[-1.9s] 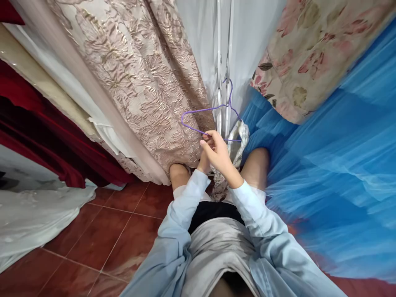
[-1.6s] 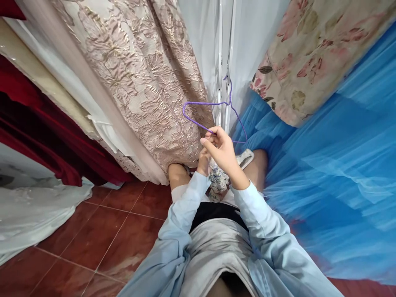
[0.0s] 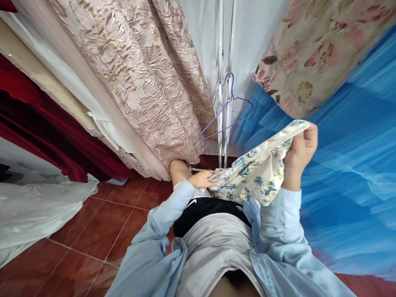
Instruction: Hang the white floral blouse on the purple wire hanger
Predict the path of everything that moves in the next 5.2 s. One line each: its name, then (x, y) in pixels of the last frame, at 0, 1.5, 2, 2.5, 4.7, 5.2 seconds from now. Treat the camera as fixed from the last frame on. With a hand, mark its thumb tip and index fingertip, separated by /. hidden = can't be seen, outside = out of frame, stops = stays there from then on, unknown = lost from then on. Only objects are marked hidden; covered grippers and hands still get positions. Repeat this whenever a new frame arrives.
white floral blouse: (260, 172) (223, 148) (225, 147) (228, 145) (220, 154) (223, 145)
right hand: (297, 127)/(296, 131) (266, 125)/(258, 128) unknown

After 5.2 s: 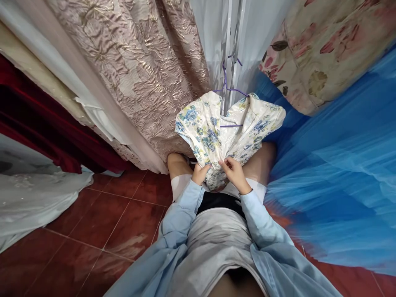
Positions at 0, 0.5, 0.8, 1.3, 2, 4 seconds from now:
white floral blouse: (224, 139) (224, 136) (225, 137) (225, 137) (223, 137) (247, 162)
left hand: (213, 165)/(212, 158) (218, 176)/(217, 174) (217, 177)/(220, 177) (216, 177)/(220, 178) (222, 180)/(222, 182) (213, 129)/(221, 129)
right hand: (218, 163)/(224, 167) (213, 170)/(219, 175) (216, 175)/(222, 175) (219, 176)/(221, 181) (225, 94)/(227, 104) (208, 134)/(208, 122)

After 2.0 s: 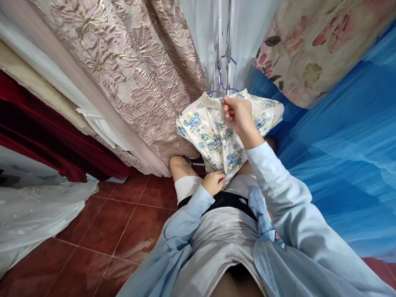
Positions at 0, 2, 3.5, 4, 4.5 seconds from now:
white floral blouse: (223, 136) (249, 160) (228, 154) (222, 155) (196, 150)
purple wire hanger: (223, 94) (221, 105) (224, 106) stops
left hand: (225, 178)/(225, 181) (212, 128)/(220, 128) (219, 150)/(222, 141) (210, 156)/(209, 163) (161, 123)/(162, 124)
right hand: (221, 93)/(224, 103) (208, 134)/(207, 122) (219, 128)/(215, 135) (229, 122)/(222, 133) (226, 128)/(226, 134)

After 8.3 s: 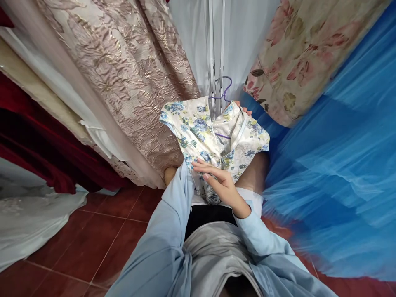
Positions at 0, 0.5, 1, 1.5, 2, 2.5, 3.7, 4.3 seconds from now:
white floral blouse: hidden hidden (217, 156) (227, 150) (225, 150) (221, 150) (217, 145) (221, 151)
right hand: (204, 176)/(192, 170) (239, 158)/(244, 152) (236, 158)/(236, 156) (231, 164)/(232, 160) (247, 163)/(250, 169) (224, 185)/(229, 192) (219, 123)/(218, 131) (223, 123)/(219, 130)

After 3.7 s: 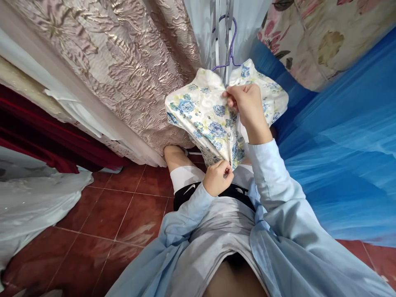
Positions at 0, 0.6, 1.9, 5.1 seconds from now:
white floral blouse: (223, 117) (227, 125) (236, 117) (209, 146)
left hand: (229, 171)/(229, 175) (226, 89)/(229, 85) (213, 103)/(205, 103) (191, 150)/(187, 150)
right hand: (225, 87)/(224, 98) (232, 85)/(227, 95) (221, 136)/(222, 142) (217, 111)/(219, 118)

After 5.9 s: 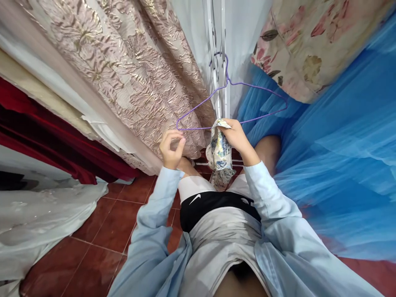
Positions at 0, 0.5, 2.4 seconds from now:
white floral blouse: (220, 153) (221, 152) (224, 140)
left hand: (188, 140)/(184, 141) (200, 150)/(200, 150) (200, 109)/(195, 114)

